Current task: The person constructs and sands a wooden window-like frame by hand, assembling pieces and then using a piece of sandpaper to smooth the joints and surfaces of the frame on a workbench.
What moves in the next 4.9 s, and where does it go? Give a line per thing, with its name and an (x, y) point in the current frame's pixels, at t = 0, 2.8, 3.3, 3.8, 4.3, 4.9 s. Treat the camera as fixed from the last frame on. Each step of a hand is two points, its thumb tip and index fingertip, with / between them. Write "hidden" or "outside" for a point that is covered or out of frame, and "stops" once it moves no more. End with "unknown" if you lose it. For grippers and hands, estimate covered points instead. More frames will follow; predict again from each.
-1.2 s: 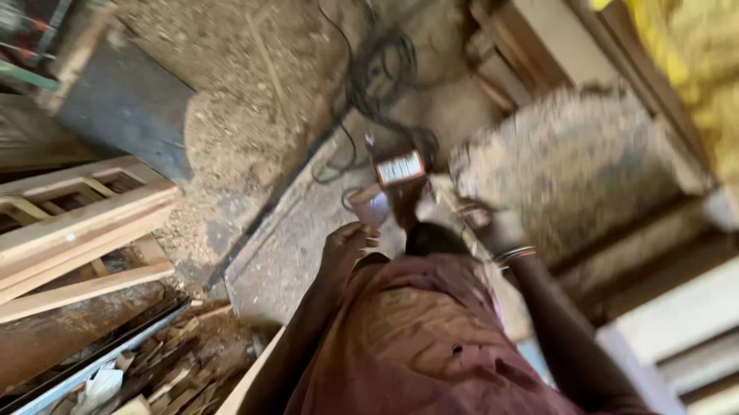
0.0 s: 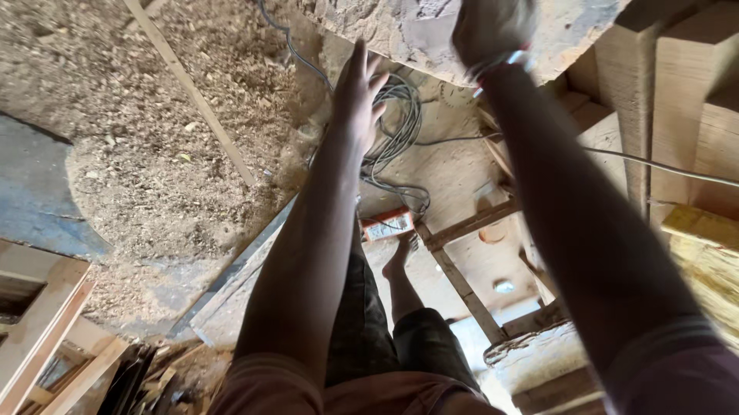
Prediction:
right hand: (454, 1)/outside outside outside outside outside outside/(643, 411)

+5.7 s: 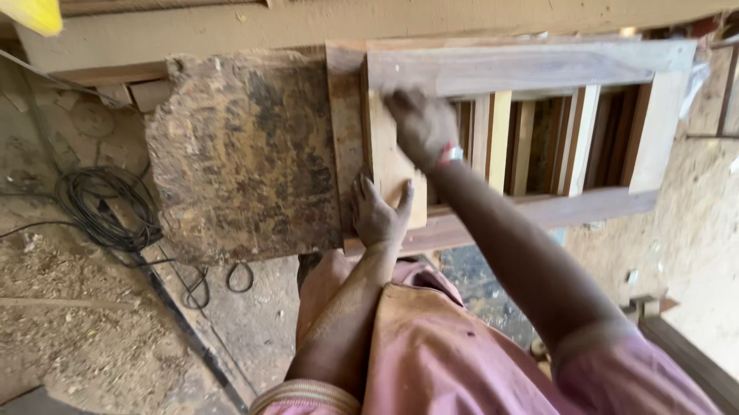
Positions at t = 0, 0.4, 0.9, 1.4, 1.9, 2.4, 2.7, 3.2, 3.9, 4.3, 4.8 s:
small piece of brown sandpaper: (395, 101) (390, 109) (413, 93) (420, 67) (389, 108) (513, 60) (415, 72) (407, 65) (342, 139) (440, 106) (429, 129)
left hand: (412, 184)/(362, 172) (414, 181)/(364, 169) (413, 182)/(362, 168) (411, 181)/(361, 167) (412, 180)/(363, 168) (414, 183)/(364, 169) (416, 184)/(366, 171) (415, 185)/(366, 173) (414, 190)/(364, 172) (404, 191)/(351, 181) (399, 192)/(343, 184)
right hand: (406, 97)/(390, 91) (398, 101)/(375, 94) (429, 100)/(404, 90) (421, 94)/(403, 82) (398, 116)/(377, 108) (505, 53)/(496, 59) (414, 68)/(412, 71) (404, 77)/(389, 71) (346, 134)/(343, 123) (447, 104)/(448, 86) (430, 129)/(424, 118)

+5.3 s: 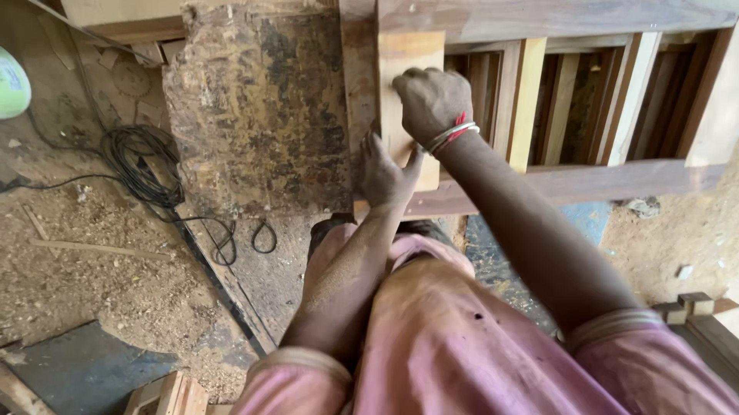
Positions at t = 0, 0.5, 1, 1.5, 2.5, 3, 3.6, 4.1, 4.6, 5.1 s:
small piece of brown sandpaper: (403, 83) (426, 101) (412, 97) (415, 128) (407, 107) (409, 94) (402, 54) (418, 14) (422, 19) outside
left hand: (423, 146)/(370, 129) (283, 226)/(275, 219) (313, 258)/(315, 252) (328, 277)/(329, 273) (326, 283)/(328, 277) (324, 282)/(324, 277) (324, 269)/(325, 264) (322, 263)/(324, 258) (310, 258)/(313, 251) (305, 240)/(307, 234)
right hand: (417, 76)/(401, 77) (432, 110)/(424, 103) (431, 101)/(409, 101) (427, 133)/(412, 134) (434, 124)/(405, 128) (433, 87)/(405, 98) (446, 42)/(406, 54) (435, 11)/(408, 26) (437, 8)/outside outside

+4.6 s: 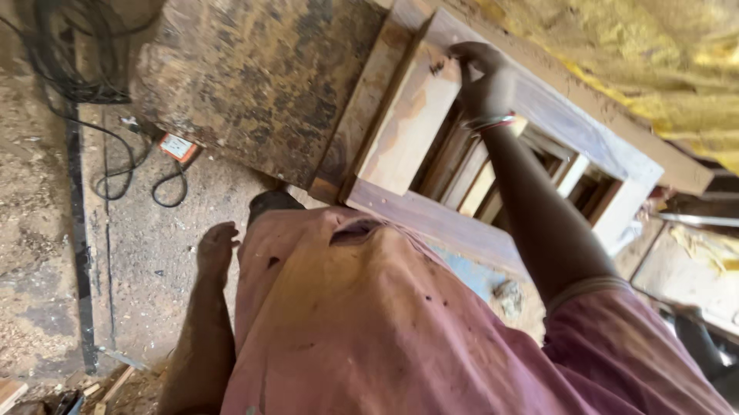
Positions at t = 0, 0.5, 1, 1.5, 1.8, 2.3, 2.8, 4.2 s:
small piece of brown sandpaper: (446, 62) (463, 49) (439, 112) (429, 92) (382, 170) (385, 195) (379, 209) (381, 199)
left hand: (231, 222)/(235, 217) (235, 202)/(238, 198) (226, 184)/(228, 184) (199, 214)/(202, 215) (213, 188)/(216, 190) (199, 186)/(198, 191) (207, 165)/(207, 164) (186, 90)/(187, 91)
right hand: (461, 61)/(453, 48) (474, 52)/(460, 44) (447, 110)/(426, 105) (441, 91)/(435, 91) (396, 172)/(376, 166) (384, 215)/(379, 197) (391, 220)/(381, 203) (379, 219)/(382, 197)

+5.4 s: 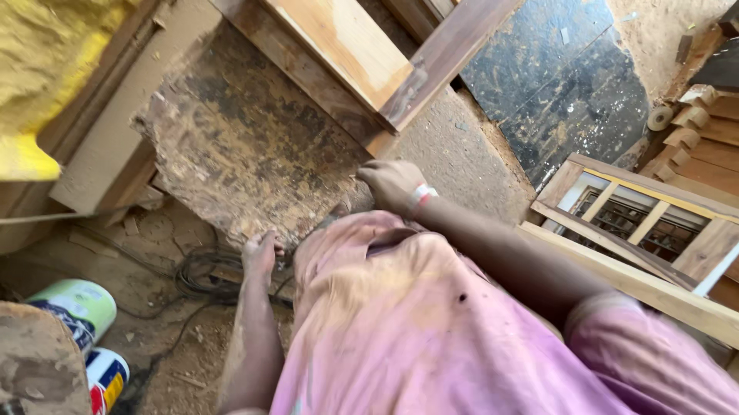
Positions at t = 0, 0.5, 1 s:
small piece of brown sandpaper: (363, 180) (389, 116) (445, 92)
left hand: (272, 229)/(276, 236) (264, 261)/(267, 267) (266, 237)/(269, 239)
right hand: (380, 170)/(361, 159) (399, 122)/(388, 120) (440, 99)/(424, 102)

